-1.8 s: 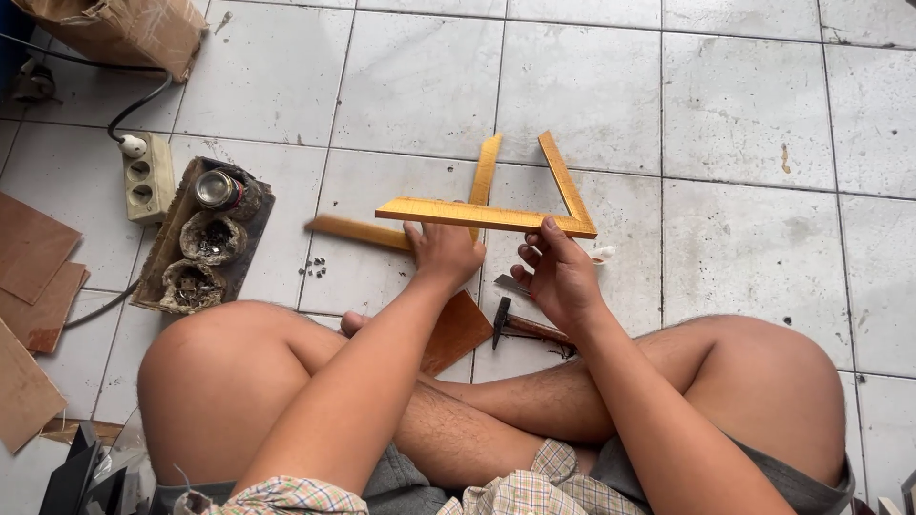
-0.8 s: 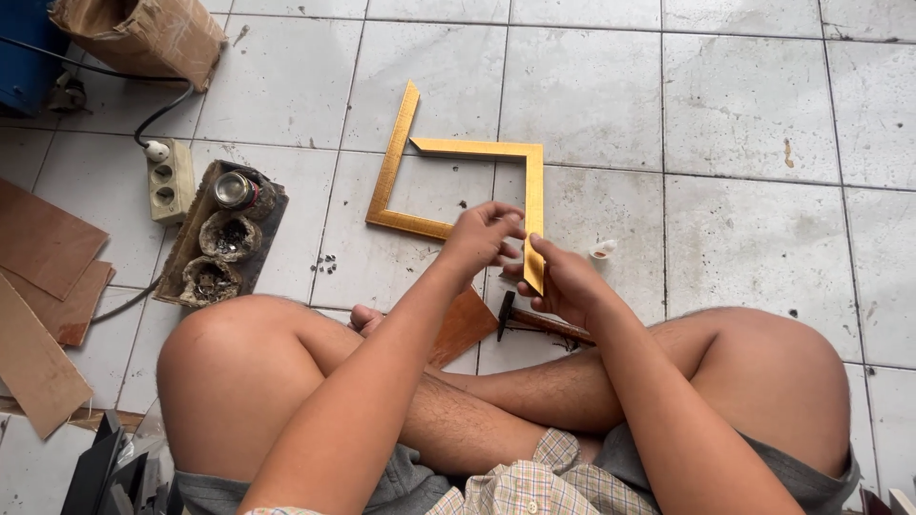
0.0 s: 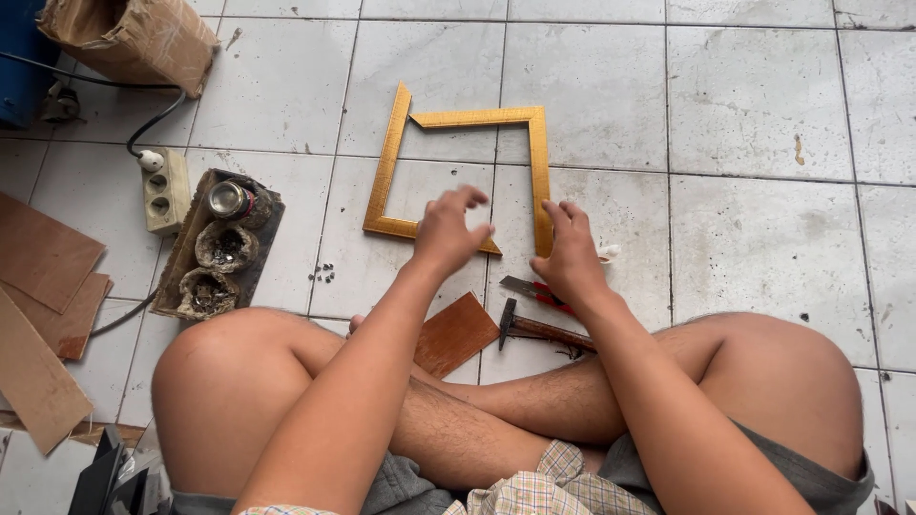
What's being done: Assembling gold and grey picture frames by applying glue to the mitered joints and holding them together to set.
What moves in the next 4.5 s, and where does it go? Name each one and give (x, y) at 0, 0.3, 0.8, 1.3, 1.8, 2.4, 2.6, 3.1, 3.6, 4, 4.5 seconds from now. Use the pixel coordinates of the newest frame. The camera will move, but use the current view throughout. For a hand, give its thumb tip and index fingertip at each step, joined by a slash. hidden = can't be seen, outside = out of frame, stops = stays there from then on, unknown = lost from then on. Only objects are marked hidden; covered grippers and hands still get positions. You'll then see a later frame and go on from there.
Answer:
gold L-shaped frame half: (374, 223) (374, 219) (395, 235) (391, 238) (391, 239) (390, 239) (391, 238) (387, 245) (384, 253) (386, 268) (385, 270)
gold L-shaped frame half: (537, 114) (536, 106) (538, 103) (531, 108) (532, 105) (529, 104) (530, 103) (515, 104) (491, 102) (469, 103) (467, 103)
small white glue bottle: (610, 253) (610, 253) (610, 253) (610, 253) (610, 253) (610, 253) (610, 253) (610, 253) (610, 253) (610, 253) (561, 249)
left hand: (485, 228)/(481, 201) (477, 250)/(490, 229) (507, 264)/(504, 239) (510, 263)/(500, 243) (511, 263)/(500, 247) (513, 264)/(506, 246) (513, 264)/(505, 246) (510, 263)/(516, 220) (510, 250)/(520, 229) stops
right hand: (538, 261)/(550, 202) (536, 250)/(559, 214) (533, 237)/(541, 229) (528, 237)/(534, 242) (528, 236)/(534, 248) (528, 233)/(533, 245) (529, 232)/(534, 245) (527, 231)/(529, 248) (532, 266)/(532, 290) (658, 267)/(669, 249) (556, 258)/(562, 237)

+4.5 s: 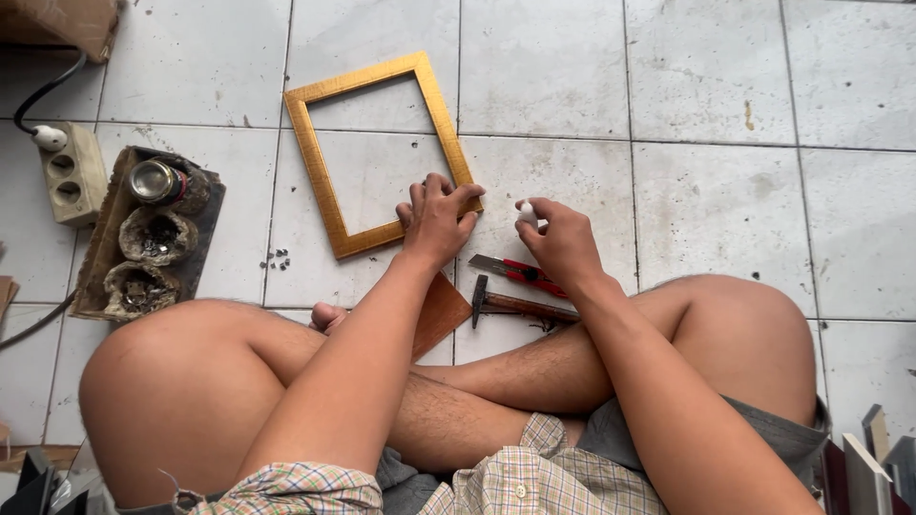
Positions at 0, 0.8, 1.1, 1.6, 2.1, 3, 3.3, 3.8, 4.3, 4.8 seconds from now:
small white glue bottle: (528, 216) (509, 226) (508, 224) (508, 224) (508, 223) (509, 224) (541, 206) (560, 201) (563, 202) (557, 213)
left hand: (471, 215)/(477, 195) (472, 214)/(478, 194) (473, 214)/(479, 194) (473, 214)/(478, 194) (473, 214)/(478, 195) (473, 214)/(479, 196) (473, 214)/(479, 195) (480, 210)/(477, 195) (477, 181)/(477, 198) (459, 176)/(456, 170)
right hand: (521, 225)/(525, 204) (511, 239)/(521, 230) (511, 237)/(521, 230) (509, 236)/(520, 231) (509, 236)/(520, 231) (508, 233)/(519, 229) (535, 220)/(545, 212) (553, 214)/(565, 203) (556, 215)/(564, 190) (592, 225)/(606, 193)

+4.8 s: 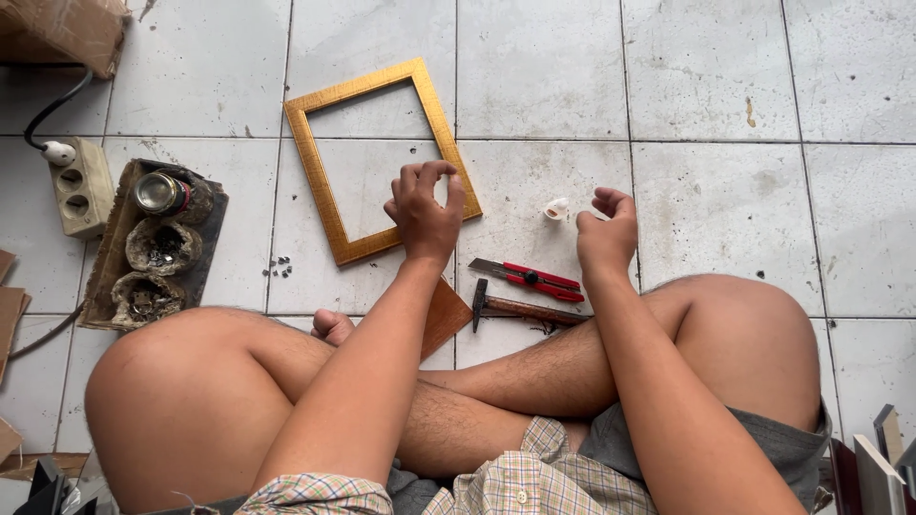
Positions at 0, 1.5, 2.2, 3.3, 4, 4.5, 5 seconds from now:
gold L-shaped frame half: (343, 253) (343, 253) (382, 276) stops
red utility knife: (531, 278) (516, 296) (527, 260) stops
left hand: (456, 178)/(453, 173) (427, 216)/(447, 252) (475, 207)/(461, 204) (492, 227)/(481, 211) stops
right hand: (588, 224)/(602, 192) (517, 274)/(522, 252) (519, 258)/(533, 253) (514, 262)/(529, 259) (509, 268)/(526, 261) (506, 267)/(521, 262) (515, 262)/(526, 260)

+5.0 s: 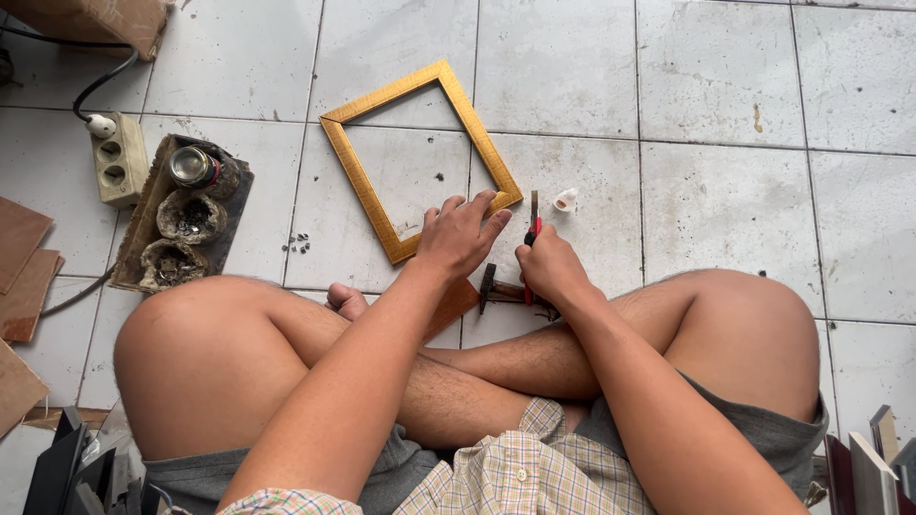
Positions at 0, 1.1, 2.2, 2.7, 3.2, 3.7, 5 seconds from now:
gold L-shaped frame half: (396, 253) (396, 259) (292, 142) (325, 83) (389, 60) (420, 74) (366, 85)
gold L-shaped frame half: (441, 69) (438, 75) (493, 131) (439, 247) (430, 256) (370, 252) (382, 273)
red utility knife: (532, 235) (536, 268) (524, 272) (522, 269) (524, 272) (523, 271) (529, 228)
left hand: (504, 210)/(492, 199) (469, 194)/(458, 224) (366, 210)/(334, 201) (319, 156)/(309, 123) (507, 189)/(496, 130) (479, 232)/(482, 173) (483, 209)/(481, 172)
right hand: (526, 249)/(537, 249) (561, 275)/(540, 266) (531, 258)/(530, 257) (526, 251)/(528, 252) (530, 253)/(533, 258) (540, 284)/(533, 258) (519, 220)/(519, 241)

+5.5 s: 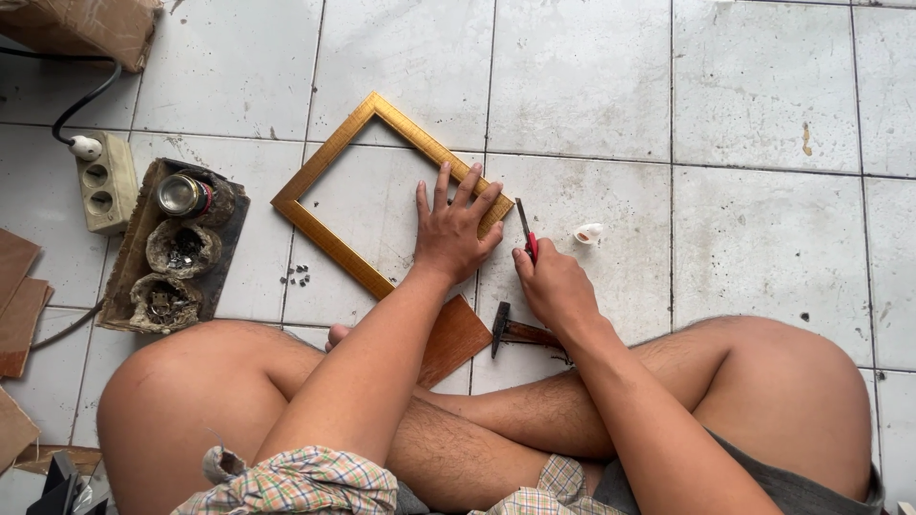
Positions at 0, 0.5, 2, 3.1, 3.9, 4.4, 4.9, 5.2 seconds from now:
gold L-shaped frame half: (375, 102) (375, 102) (374, 103) (401, 83) stops
gold L-shaped frame half: (391, 295) (390, 295) (389, 296) (362, 291) stops
small white glue bottle: (587, 233) (587, 233) (587, 233) (594, 230) (546, 240) (540, 243) stops
red utility knife: (531, 248) (530, 247) (523, 249) (545, 315) stops
left hand: (497, 225)/(498, 190) (497, 226)/(499, 189) (496, 226)/(499, 192) (485, 236)/(489, 209) stops
right hand: (519, 250)/(533, 266) (518, 249)/(532, 266) (516, 253)/(528, 270) (585, 240)/(597, 222) (542, 250)/(549, 234) (539, 253)/(543, 239) stops

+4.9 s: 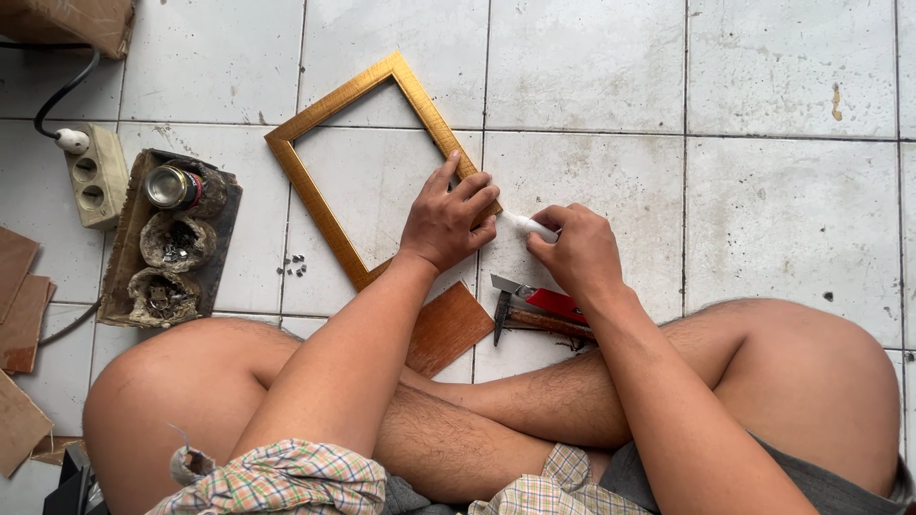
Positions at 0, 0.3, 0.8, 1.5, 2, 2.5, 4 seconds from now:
small white glue bottle: (534, 227) (534, 225) (535, 224) (556, 215) (581, 206) (568, 205) (568, 205)
left hand: (488, 218)/(491, 193) (488, 218)/(491, 192) (488, 218)/(492, 192) (488, 217)/(491, 191) (489, 217)/(491, 191) (495, 212)/(484, 199) (412, 179)/(382, 120)
right hand: (535, 236)/(540, 223) (536, 234)/(540, 221) (538, 231)/(540, 220) (549, 224)/(555, 210) (578, 221)/(598, 195) (547, 248)/(557, 242) (569, 217)/(547, 265)

